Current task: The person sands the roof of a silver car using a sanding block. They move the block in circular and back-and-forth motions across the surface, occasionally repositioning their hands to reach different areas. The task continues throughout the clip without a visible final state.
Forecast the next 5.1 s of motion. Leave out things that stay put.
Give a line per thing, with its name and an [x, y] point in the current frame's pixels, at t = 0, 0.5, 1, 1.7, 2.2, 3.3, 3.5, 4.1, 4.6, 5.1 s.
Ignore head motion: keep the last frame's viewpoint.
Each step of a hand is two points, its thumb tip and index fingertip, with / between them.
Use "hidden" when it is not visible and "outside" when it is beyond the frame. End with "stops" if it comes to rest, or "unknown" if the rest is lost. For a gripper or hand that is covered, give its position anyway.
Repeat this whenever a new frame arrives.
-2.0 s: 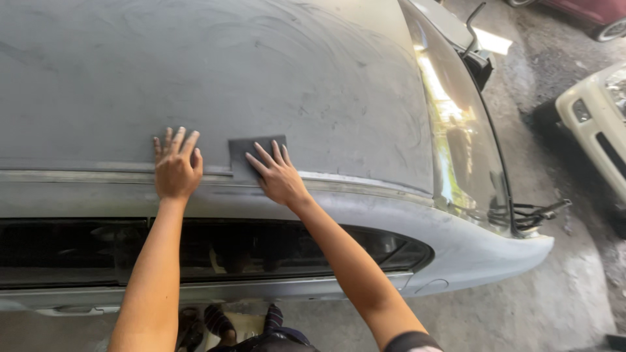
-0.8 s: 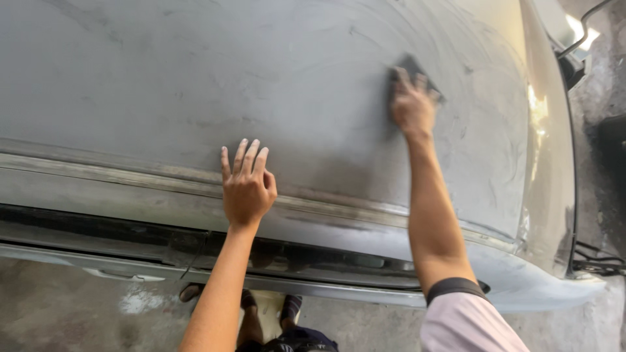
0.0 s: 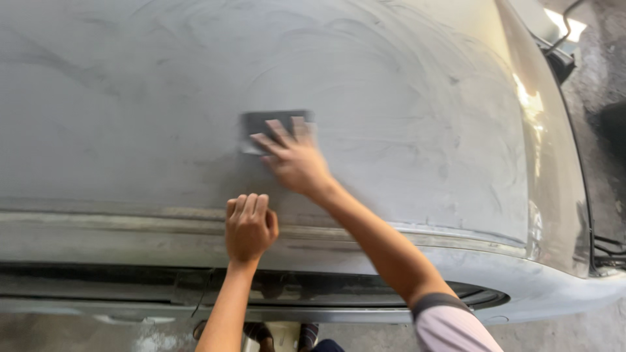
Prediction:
dark gray sanding block: [276, 132] [305, 152] [371, 178] [359, 162] [335, 150] [348, 81] [429, 109] [403, 98] [399, 76] [437, 93]
left hand: [264, 206]/[265, 203] [265, 204]/[267, 203] [268, 205]/[266, 213] [257, 203]/[261, 208] [261, 202]/[264, 205] [282, 212]/[282, 209] [283, 212]/[283, 208] [284, 216]/[292, 198] [278, 220]/[290, 195] [275, 210]/[284, 187]
right hand: [271, 160]/[265, 138] [297, 180]/[293, 158] [358, 200]/[353, 177] [348, 181]/[341, 160] [328, 174]/[320, 153] [336, 101]/[329, 78] [410, 108]/[416, 91] [387, 104]/[393, 84] [375, 81]/[384, 64] [412, 85]/[423, 73]

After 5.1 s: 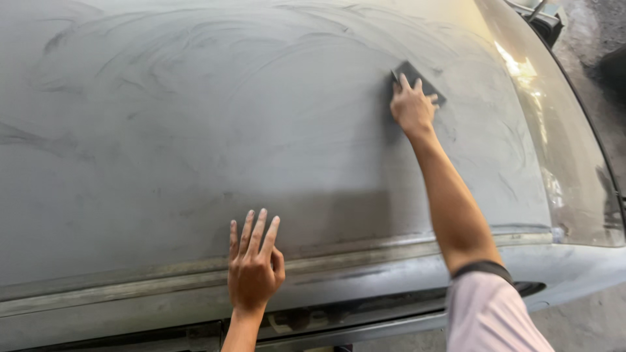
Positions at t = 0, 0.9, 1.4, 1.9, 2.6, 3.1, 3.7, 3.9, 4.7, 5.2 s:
dark gray sanding block: [417, 88] [395, 169] [416, 128] [374, 85] [407, 77] [394, 70] [313, 190] [302, 202] [340, 149] [313, 171]
left hand: [270, 244]/[275, 218] [264, 201]/[263, 182] [261, 218]/[262, 195] [270, 227]/[268, 204] [262, 238]/[266, 216] [252, 235]/[261, 216] [267, 236]/[278, 210] [311, 232]/[316, 204] [363, 173]/[365, 146] [336, 198]/[337, 172]
right hand: [390, 86]/[398, 71] [375, 184]/[376, 159] [394, 130]/[397, 109] [356, 90]/[353, 68] [388, 59]/[399, 54] [372, 60]/[380, 49] [308, 222]/[306, 199] [315, 236]/[305, 211] [376, 193]/[384, 163] [379, 196]/[385, 168]

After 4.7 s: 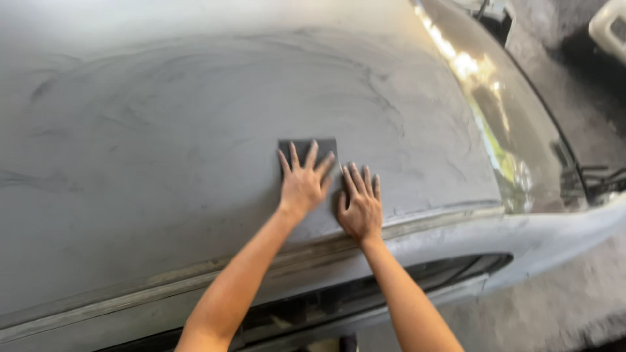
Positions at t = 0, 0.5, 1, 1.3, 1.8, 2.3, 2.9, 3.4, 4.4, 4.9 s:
dark gray sanding block: [307, 159] [286, 181] [265, 215] [113, 240] [105, 221] [120, 181] [100, 161] [167, 122] [297, 141] [256, 116]
left hand: [330, 178]/[329, 154] [309, 203]/[307, 180] [291, 233]/[285, 208] [152, 227]/[131, 207] [142, 215]/[129, 195] [157, 171]/[146, 155] [135, 149]/[121, 137] [203, 123]/[192, 103] [309, 162]/[316, 140] [276, 131]/[274, 115]
right hand: [341, 194]/[345, 167] [344, 197]/[346, 171] [344, 197]/[346, 173] [345, 198]/[347, 174] [345, 199]/[347, 175] [348, 199]/[347, 176] [351, 200]/[350, 175] stops

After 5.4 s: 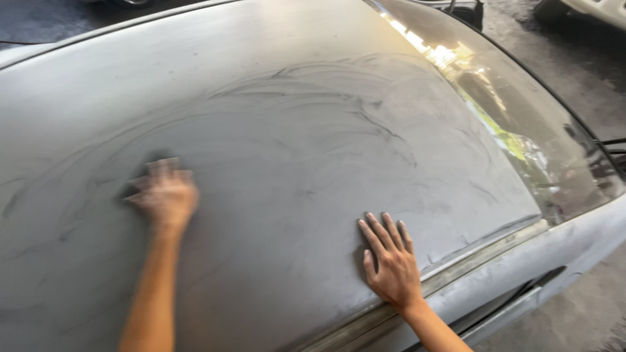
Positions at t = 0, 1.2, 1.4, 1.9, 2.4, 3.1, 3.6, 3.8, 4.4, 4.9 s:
dark gray sanding block: [156, 181] [128, 208] [251, 192] [234, 163] [184, 156] [262, 178] [232, 195] [267, 168] [230, 200] [266, 228]
left hand: [189, 173]/[172, 159] [161, 196]/[146, 182] [273, 207]/[270, 183] [261, 174]/[258, 155] [227, 173]/[225, 150] [280, 194]/[281, 175] [264, 210]/[261, 188] [284, 186]/[284, 167] [262, 200]/[254, 183] [293, 234]/[286, 215]
right hand: [369, 252]/[364, 220] [365, 252]/[360, 219] [367, 254]/[363, 222] [373, 257]/[369, 222] [372, 257]/[369, 221] [367, 255]/[362, 222] [367, 256]/[361, 224] [363, 252]/[359, 220] [350, 238]/[348, 209] [370, 244]/[363, 219]

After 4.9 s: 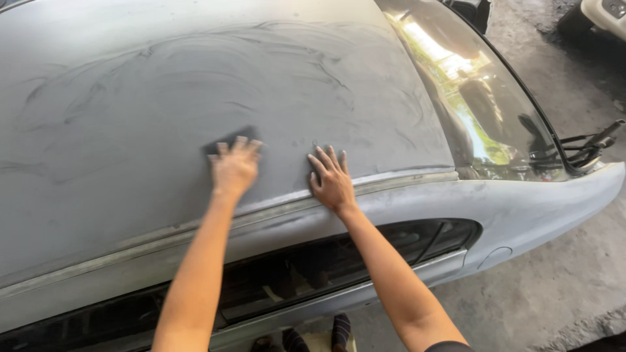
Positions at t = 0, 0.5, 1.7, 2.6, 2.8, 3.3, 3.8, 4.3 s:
dark gray sanding block: [232, 150] [276, 158] [297, 174] [260, 182] [300, 171] [284, 188] [260, 180] [238, 191]
left hand: [253, 158]/[251, 144] [289, 172]/[289, 155] [308, 192]/[318, 169] [229, 212]/[216, 193] [210, 207]/[196, 189] [213, 220]/[216, 209] [214, 227]/[216, 218] [214, 227]/[214, 223]
right hand: [312, 174]/[309, 154] [333, 175]/[332, 158] [333, 181]/[333, 159] [273, 195]/[252, 177] [297, 193]/[277, 169] [286, 212]/[273, 188] [258, 201]/[248, 182] [243, 208]/[229, 186]

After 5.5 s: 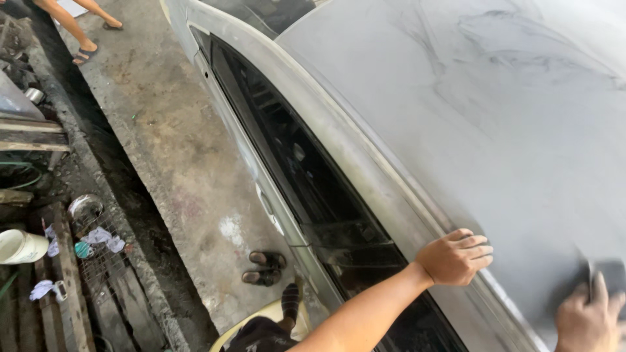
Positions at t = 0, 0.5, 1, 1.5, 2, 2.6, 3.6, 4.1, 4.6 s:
dark gray sanding block: [606, 284] outside [614, 303] [606, 326] [593, 310] [537, 259] [567, 309] [579, 312] [554, 270]
left hand: [482, 259]/[489, 258] [476, 253]/[486, 252] [469, 244]/[506, 243] [473, 243]/[513, 243] [474, 249]/[515, 250] [473, 251]/[518, 248] [497, 279]/[519, 283] unknown
right hand: [577, 282]/[591, 270] [590, 291]/[611, 277] [565, 290]/[582, 276] [549, 299]/[564, 291] [543, 296]/[551, 277] [505, 278]/[519, 249] [540, 320]/[561, 296] [544, 312]/[570, 288] [538, 282]/[563, 257]

